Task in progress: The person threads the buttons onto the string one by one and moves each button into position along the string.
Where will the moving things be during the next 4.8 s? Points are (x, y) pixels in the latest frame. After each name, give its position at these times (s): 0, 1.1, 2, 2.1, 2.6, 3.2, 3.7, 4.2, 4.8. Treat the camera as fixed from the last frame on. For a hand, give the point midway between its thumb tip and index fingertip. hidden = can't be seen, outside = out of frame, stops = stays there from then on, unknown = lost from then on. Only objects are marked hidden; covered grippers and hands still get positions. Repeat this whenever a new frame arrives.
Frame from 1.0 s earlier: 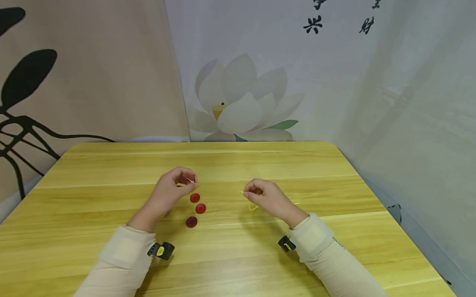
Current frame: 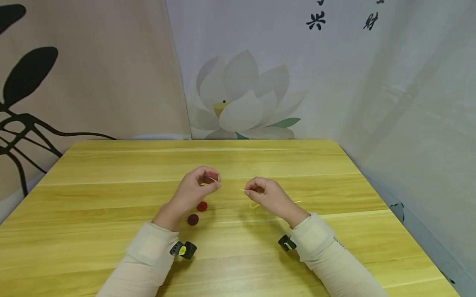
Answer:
yellow string: (254, 206) (255, 205) (257, 195) stops
pink button: (219, 177) (232, 186) (237, 190) (237, 189) stops
left hand: (215, 180) (228, 188) (233, 191) stops

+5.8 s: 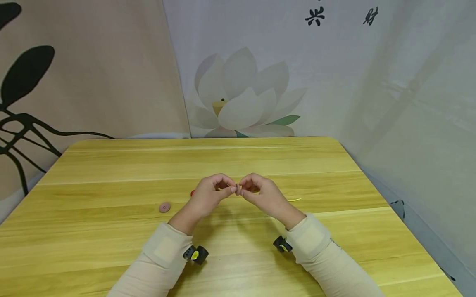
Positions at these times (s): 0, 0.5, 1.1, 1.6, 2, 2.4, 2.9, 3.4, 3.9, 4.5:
pink button: (238, 190) (237, 188) (237, 189) (238, 189) (240, 189) (242, 190) (246, 191) (251, 191) (256, 193) (260, 195)
right hand: (234, 190) (232, 190) (230, 189) (231, 191) (233, 190) (235, 191) (239, 192) (245, 192) (250, 194) (254, 197)

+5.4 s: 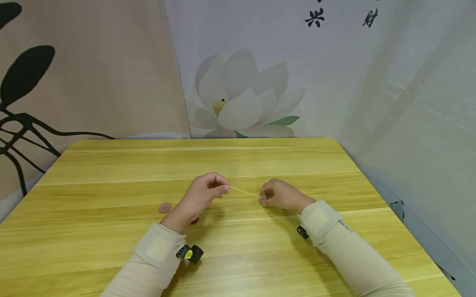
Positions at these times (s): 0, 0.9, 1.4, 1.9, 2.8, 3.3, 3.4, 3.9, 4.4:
yellow string: (254, 196) (253, 199) (254, 200) (253, 201) (239, 198) (250, 197) (250, 197) (251, 198) (255, 198)
right hand: (257, 202) (256, 186) (251, 182) (244, 182) (231, 193) stops

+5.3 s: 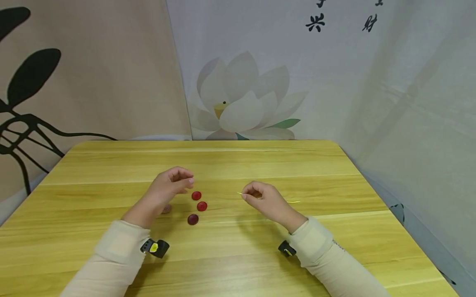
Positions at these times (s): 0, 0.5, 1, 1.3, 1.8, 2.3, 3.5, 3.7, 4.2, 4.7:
pink button: (167, 209) (167, 209) (167, 209) (167, 209) (167, 209) (166, 208) (165, 210) (166, 210) (168, 209) (171, 199)
left hand: (189, 177) (176, 180) (168, 184) (164, 189) (163, 198) (165, 206) (164, 213) (165, 213) (167, 211) (171, 201)

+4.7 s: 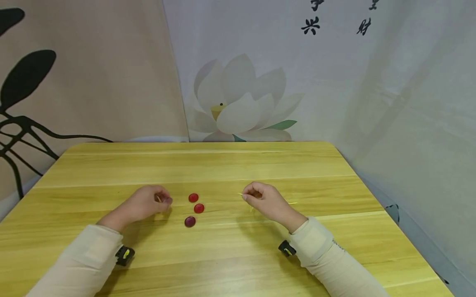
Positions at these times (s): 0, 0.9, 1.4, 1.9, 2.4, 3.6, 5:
yellow string: (252, 210) (252, 209) (252, 209) (252, 209) (256, 199) (250, 201) (249, 200)
pink button: (168, 201) (189, 187) (200, 186) (207, 185) (217, 187) (227, 192) (228, 191)
left hand: (168, 203) (187, 190) (196, 188) (204, 188) (213, 189) (224, 194) (224, 192)

